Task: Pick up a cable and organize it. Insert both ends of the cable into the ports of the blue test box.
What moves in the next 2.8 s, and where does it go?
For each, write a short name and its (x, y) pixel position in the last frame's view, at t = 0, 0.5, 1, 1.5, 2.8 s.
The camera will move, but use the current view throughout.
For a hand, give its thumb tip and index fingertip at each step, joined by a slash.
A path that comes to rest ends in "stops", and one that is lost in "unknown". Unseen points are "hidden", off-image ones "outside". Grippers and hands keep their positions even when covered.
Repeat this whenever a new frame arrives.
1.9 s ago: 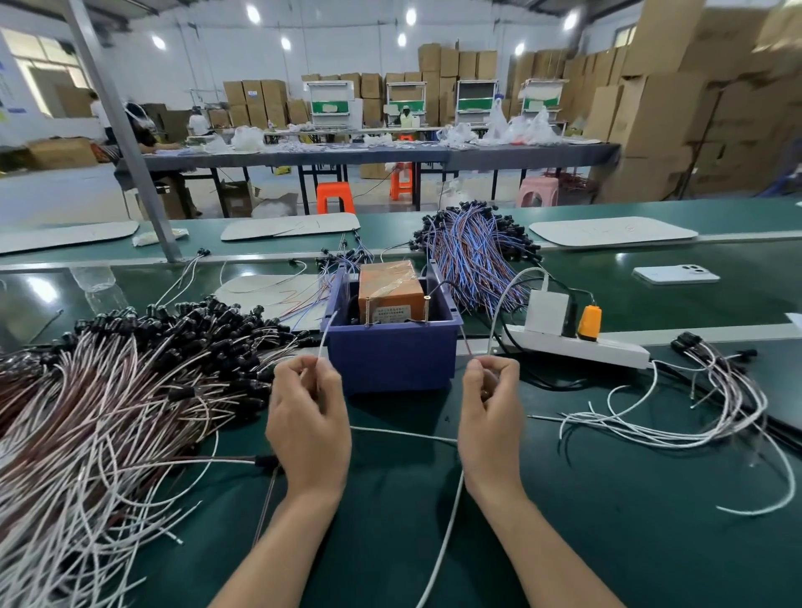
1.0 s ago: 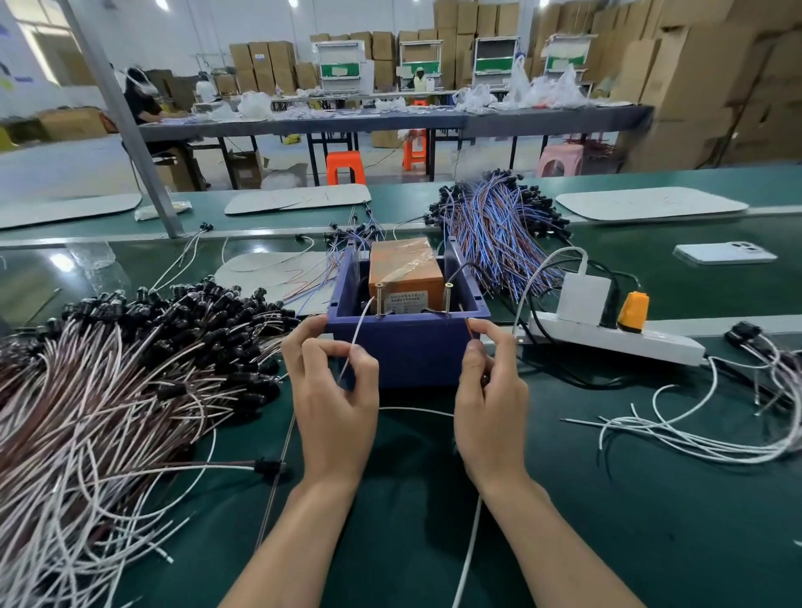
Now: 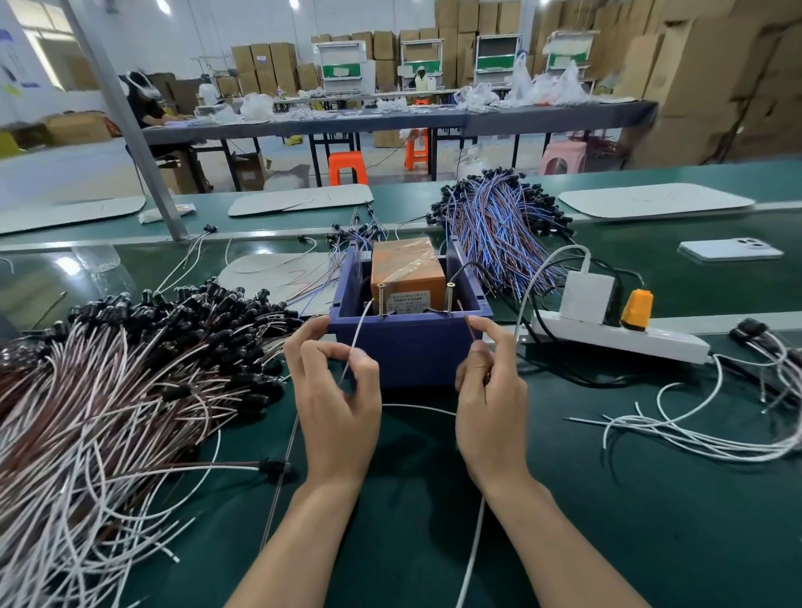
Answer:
white and brown cable with black lamp socket: (429, 409) (427, 408) (427, 407) (427, 406) (524, 467)
left hand: (355, 350)/(351, 355) (357, 352)/(353, 357) (358, 350)/(356, 353) (335, 345)/(335, 348) (509, 472)/(507, 470)
right hand: (479, 346)/(463, 321) (477, 345)/(462, 322) (472, 346)/(455, 321) (482, 347)/(464, 324) (592, 391)/(590, 366)

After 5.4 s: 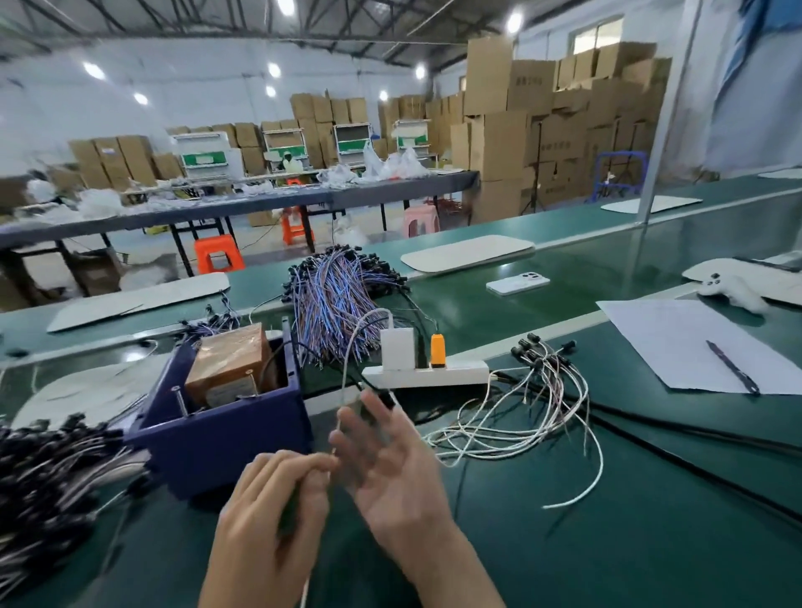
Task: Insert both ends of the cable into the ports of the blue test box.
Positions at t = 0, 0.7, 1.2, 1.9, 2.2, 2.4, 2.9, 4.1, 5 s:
white and brown cable with black lamp socket: hidden (463, 527) (445, 489) stops
white and brown cable with black lamp socket: hidden hidden hidden hidden hidden hidden (81, 531) (155, 517) (257, 485)

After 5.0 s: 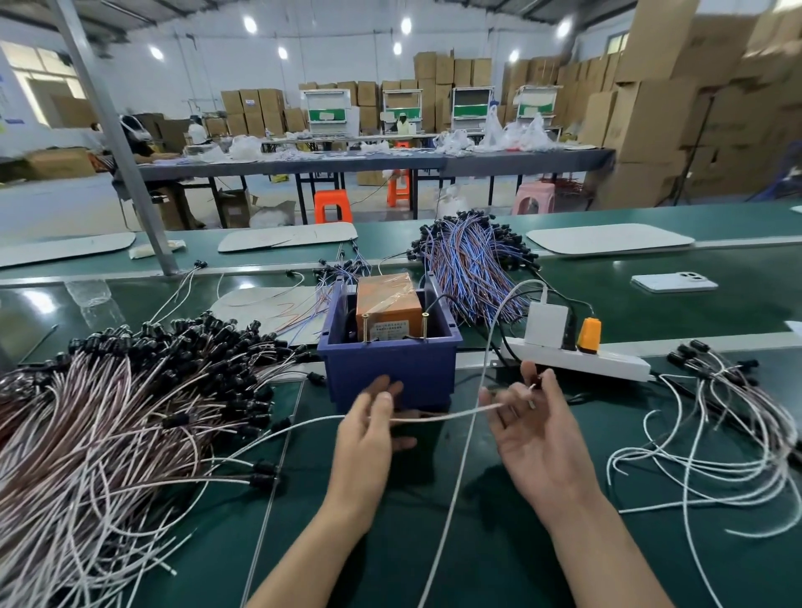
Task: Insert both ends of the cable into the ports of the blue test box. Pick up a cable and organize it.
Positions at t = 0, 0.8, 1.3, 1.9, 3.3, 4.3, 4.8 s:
white and brown cable with black lamp socket: (420, 419) (406, 437) (465, 421) (460, 456) (420, 464) (414, 464) (414, 463)
left hand: (382, 397)/(391, 376) (291, 389)/(300, 375) (449, 424)/(472, 454) (425, 412)/(441, 439) (292, 387)/(303, 378) (295, 384)/(307, 379) (305, 383)/(316, 379)
right hand: (539, 367)/(517, 364) (487, 378)/(441, 434) (547, 370)/(539, 442) (456, 390)/(435, 385) (489, 390)/(478, 372) (534, 370)/(503, 398) (472, 393)/(464, 379)

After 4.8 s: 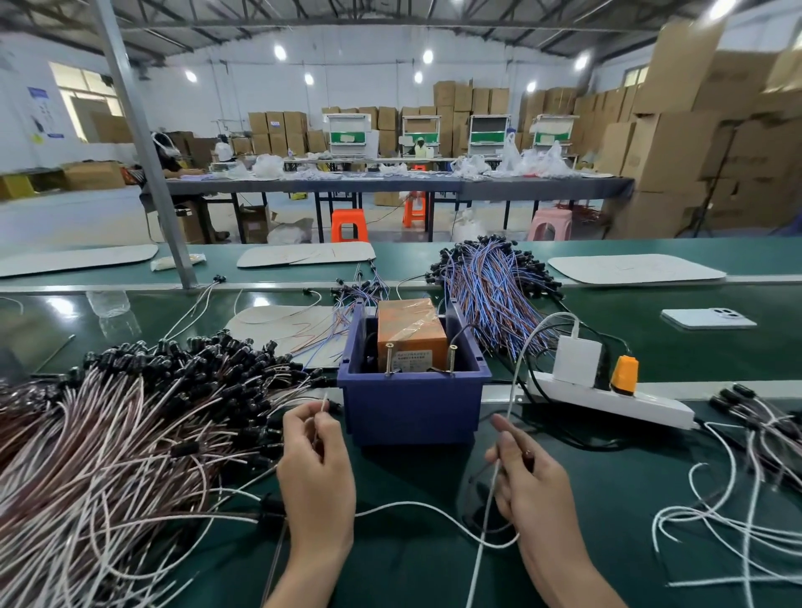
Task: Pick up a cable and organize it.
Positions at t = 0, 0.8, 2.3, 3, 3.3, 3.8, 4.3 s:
white and brown cable with black lamp socket: (436, 510) (433, 489) (428, 472) stops
left hand: (322, 414)/(334, 411) (358, 395)/(364, 391) (363, 390)/(367, 387) (369, 386)/(374, 368) stops
right hand: (499, 433)/(491, 418) (463, 406)/(460, 395) (462, 379)/(462, 379) (461, 372)/(460, 375) (462, 372)/(459, 374) (458, 373)/(456, 375) (467, 380)/(473, 387)

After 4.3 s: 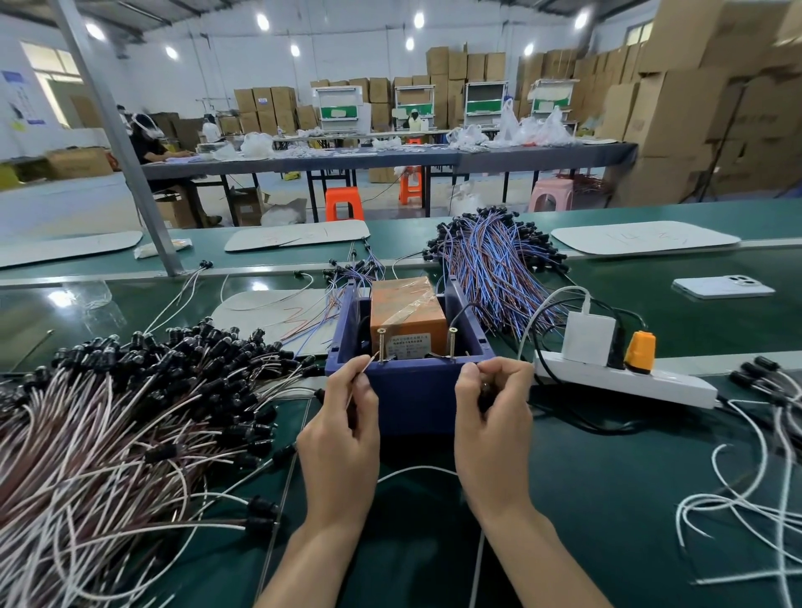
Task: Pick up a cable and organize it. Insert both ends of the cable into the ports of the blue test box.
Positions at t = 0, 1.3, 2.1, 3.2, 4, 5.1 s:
white and brown cable with black lamp socket: (431, 468) (428, 467) (427, 468) (575, 575) outside (737, 508)
left hand: (363, 382)/(368, 361) (364, 383)/(371, 365) (363, 380)/(367, 364) (474, 444)/(414, 375) outside (418, 481)/(438, 493)
right hand: (470, 368)/(477, 375) (462, 374)/(463, 384) (456, 383)/(469, 370) (709, 452)/(686, 394) outside (432, 476)/(414, 428)

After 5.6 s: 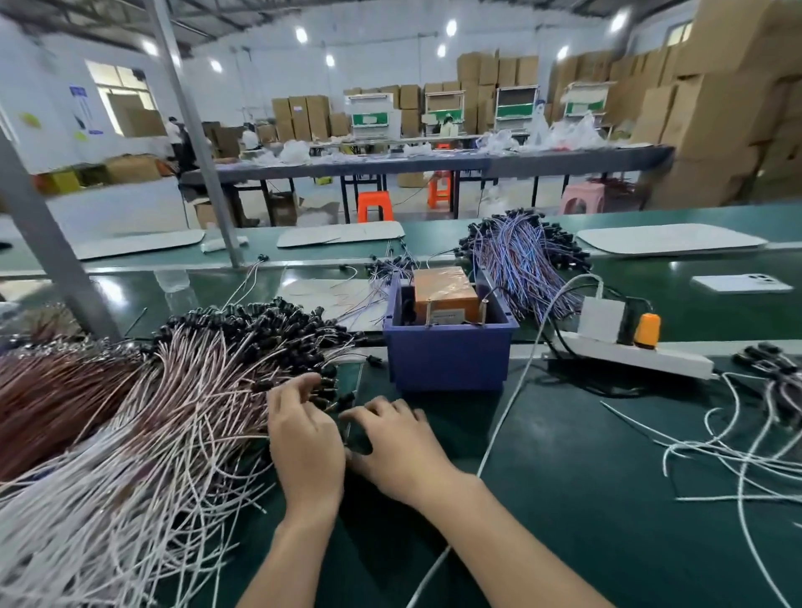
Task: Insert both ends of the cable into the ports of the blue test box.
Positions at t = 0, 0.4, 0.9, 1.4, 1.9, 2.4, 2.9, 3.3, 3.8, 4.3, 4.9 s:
white and brown cable with black lamp socket: (257, 436) (251, 439) (332, 397) (434, 375) (468, 397) (494, 434) (562, 495) (527, 489) (489, 484) (449, 451) (453, 411)
left hand: (301, 407)/(317, 378) (288, 410)/(301, 384) (312, 395)/(324, 380) (398, 400)/(400, 400) (424, 427)/(432, 417) (420, 418)/(435, 390) (521, 462)/(545, 452) (465, 408)/(478, 400) (432, 413)/(455, 416) (350, 410)/(374, 369) (363, 369)/(375, 354)
right hand: (340, 443)/(344, 410) (332, 436)/(340, 421) (352, 392)/(351, 390) (558, 338)/(532, 337) (595, 353)/(569, 347) (612, 365)/(624, 411) (647, 369)/(656, 404) (575, 354)/(597, 391) (440, 395)/(422, 391) (487, 379)/(467, 385) (514, 358)/(508, 362)

